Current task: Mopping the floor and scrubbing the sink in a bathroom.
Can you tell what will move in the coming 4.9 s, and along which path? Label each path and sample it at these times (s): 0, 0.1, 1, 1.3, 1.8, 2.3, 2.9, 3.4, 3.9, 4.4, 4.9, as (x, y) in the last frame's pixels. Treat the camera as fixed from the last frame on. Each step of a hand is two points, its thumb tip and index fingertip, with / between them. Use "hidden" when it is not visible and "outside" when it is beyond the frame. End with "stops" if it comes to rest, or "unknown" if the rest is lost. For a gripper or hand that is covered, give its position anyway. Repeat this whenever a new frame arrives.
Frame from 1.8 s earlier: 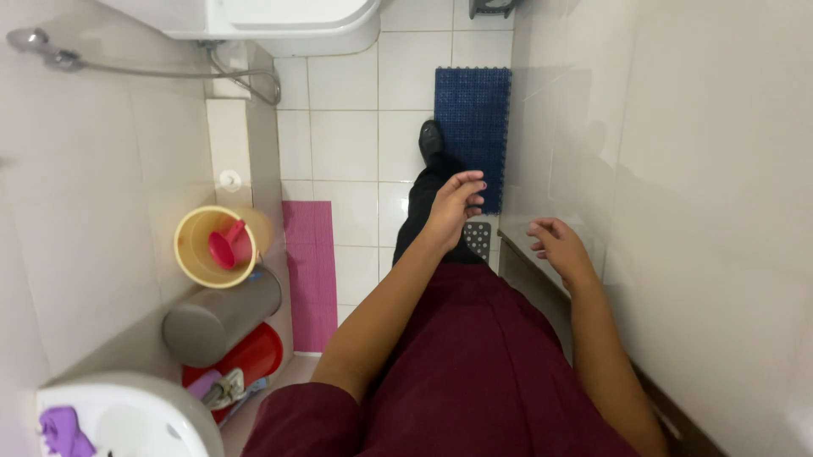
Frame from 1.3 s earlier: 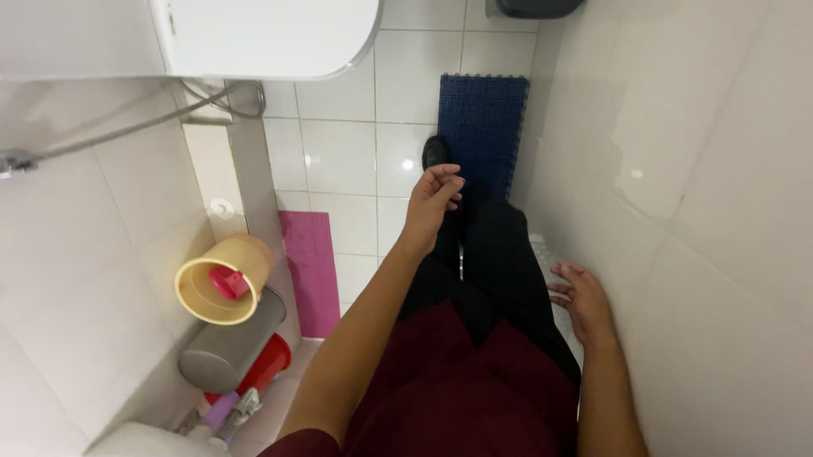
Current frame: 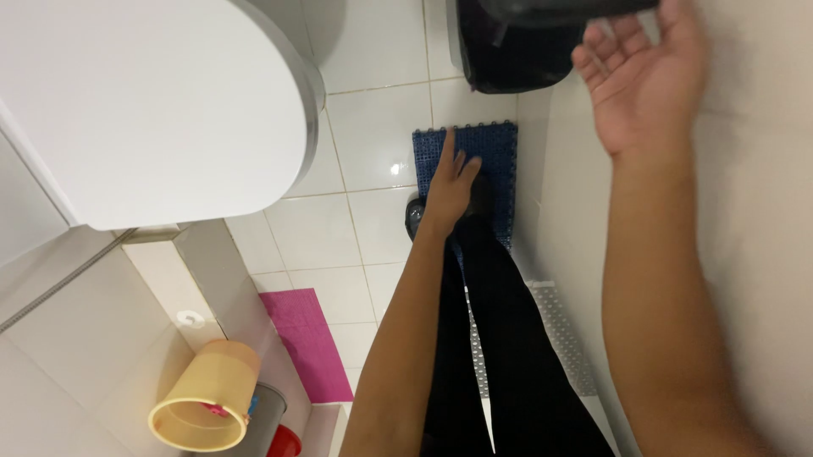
black trash bin with lid: (533, 32) (548, 41) hidden hidden (504, 74) (532, 59) (502, 72) (489, 5) stops
small scrap of debris: hidden hidden (397, 180) (403, 185) (454, 134) (463, 90) hidden hidden hidden hidden hidden
left hand: (477, 160)/(450, 130) (463, 196)/(446, 165) (379, 250)/(374, 238) (371, 241)/(371, 233) (445, 134)/(449, 130) (461, 91)/(461, 90) (482, 142)/(463, 102) (411, 276)/(397, 249) outside outside outside
right hand: (677, 2)/(630, 8) (602, 58)/(591, 68) (406, 188)/(408, 180) (402, 181)/(407, 183) (473, 130)/(458, 130) (572, 72)/(557, 76) (644, 58)/(592, 45) (489, 219)/(487, 216) outside/(302, 449) outside outside

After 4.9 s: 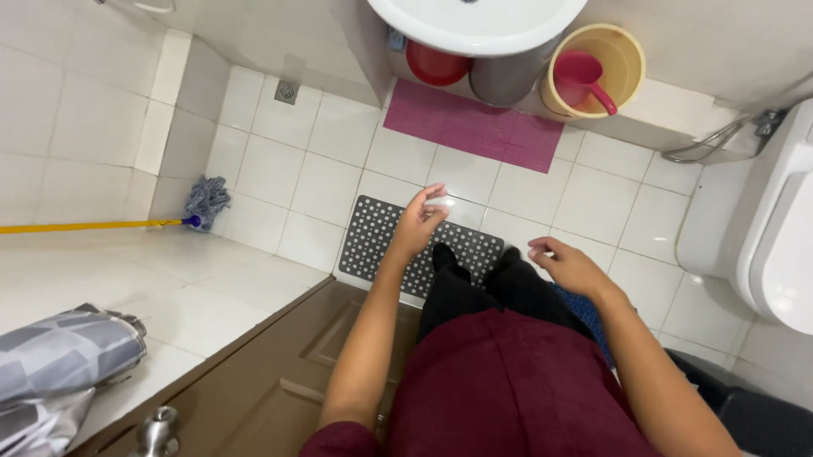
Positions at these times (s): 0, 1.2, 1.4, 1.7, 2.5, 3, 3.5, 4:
left hand: (446, 212)/(442, 186) (357, 70)/(358, 41) (388, 24)/outside outside outside outside outside outside
right hand: (529, 258)/(530, 250) outside outside outside outside outside outside outside

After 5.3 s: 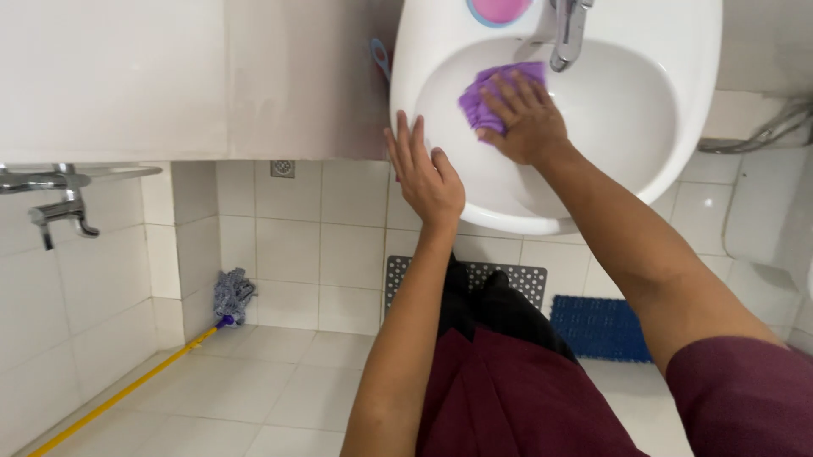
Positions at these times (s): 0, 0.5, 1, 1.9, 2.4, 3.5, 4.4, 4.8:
purple cleaning cloth: (498, 96) (535, 189) (535, 189) (535, 189) (535, 189) (535, 189) (535, 189) (576, 110)
left hand: (437, 150)/(421, 115) (440, 152)/(430, 124) (441, 154)/(437, 133) stops
right hand: (477, 138)/(483, 93) (531, 165)/(537, 137) (665, 14)/(651, 15) (560, 36)/(555, 30) unknown

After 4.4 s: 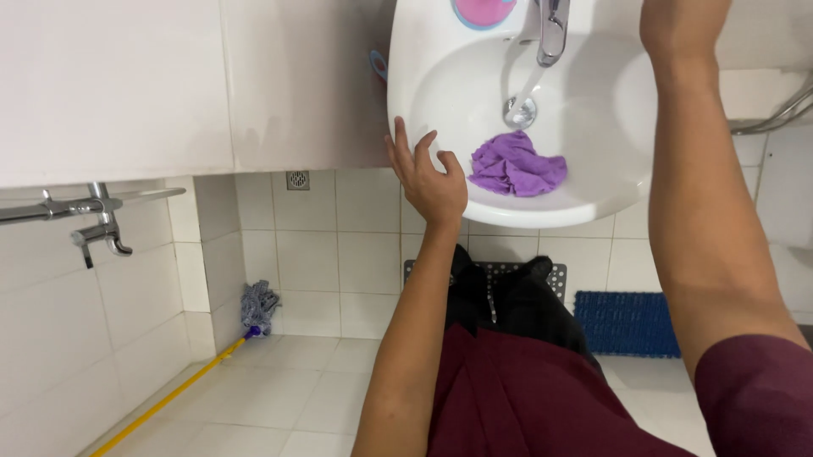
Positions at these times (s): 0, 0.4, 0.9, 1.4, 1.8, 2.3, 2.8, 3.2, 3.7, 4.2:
purple cleaning cloth: (517, 166) (552, 105) (495, 176) (476, 133) (597, 142) (543, 104) (545, 141) (572, 159) (574, 141) (574, 180)
chrome faucet lever: (553, 13) (553, 13) (553, 13) (553, 13) (553, 13) outside (558, 4) stops
left hand: (439, 157)/(435, 140) (441, 156)/(437, 139) (445, 158)/(423, 119) (457, 157)/(443, 122) (539, 180)/(523, 125) (520, 125)/(514, 91) (517, 132)/(509, 115) (525, 118)/(521, 107) (525, 172)/(501, 145) (535, 180)/(542, 156)

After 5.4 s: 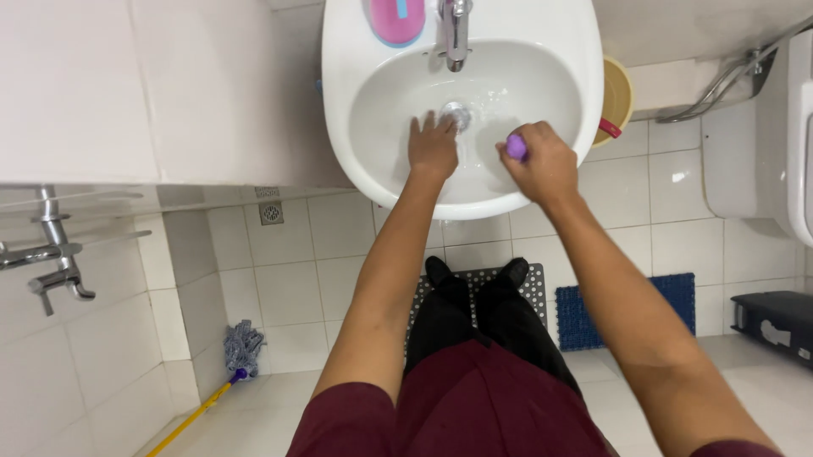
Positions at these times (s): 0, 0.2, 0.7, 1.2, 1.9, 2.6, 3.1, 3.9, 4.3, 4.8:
purple cleaning cloth: (516, 146) (518, 147) (504, 137) (500, 167) (375, 90) (381, 144) (456, 99) (430, 95) (436, 193) (473, 122)
left hand: (450, 146)/(454, 124) (449, 143)/(448, 124) (382, 156)/(356, 121) (355, 155)/(325, 123) (339, 149)/(321, 128) (347, 142)/(325, 125) (350, 148)/(325, 126) (350, 147)/(326, 125) (349, 150)/(324, 127) (350, 154)/(324, 129)
right hand: (501, 145)/(519, 143) (501, 144)/(517, 144) (497, 136)/(515, 128) (500, 178)/(512, 165) (344, 119)/(373, 101) (392, 173)/(389, 153) (446, 132)/(447, 97) (425, 126)/(418, 97) (423, 207)/(422, 198) (454, 141)/(463, 144)

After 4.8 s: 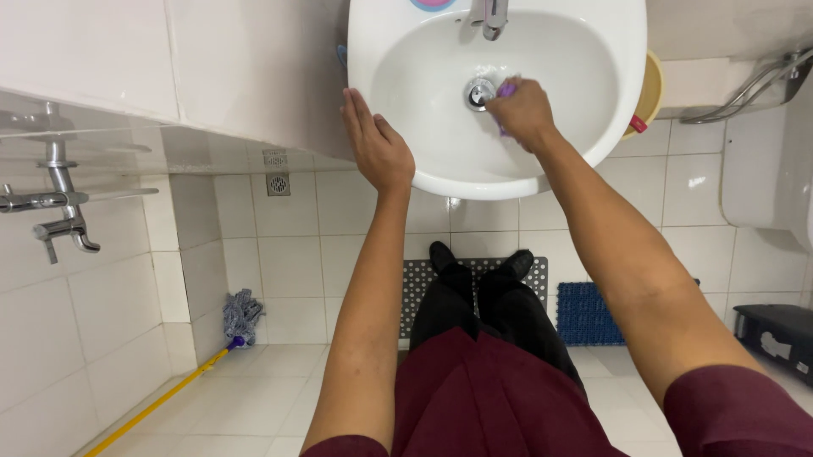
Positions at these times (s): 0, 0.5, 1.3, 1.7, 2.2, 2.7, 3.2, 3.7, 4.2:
purple cleaning cloth: (507, 94) (495, 87) (495, 119) (492, 99) (529, 149) (521, 132) (503, 85) (425, 139) (501, 177)
pink spray bottle: (432, 4) (432, 4) (432, 4) (432, 4) (432, 4) (432, 4) (432, 4) outside (537, 231)
left hand: (376, 117)/(352, 89) (375, 115)/(351, 87) (481, 125)/(458, 94) (485, 97)/(480, 91) (532, 185)/(515, 101) (514, 114)/(520, 100) (511, 100)/(503, 104) (433, 144)/(424, 134) (499, 196)/(518, 192)
right hand: (485, 112)/(494, 117) (482, 68)/(492, 50) (495, 127)/(504, 89) (556, 131)/(549, 106) (554, 124)/(538, 115) (513, 153)/(512, 148) (515, 79)/(514, 59) outside (521, 251)/(524, 188)

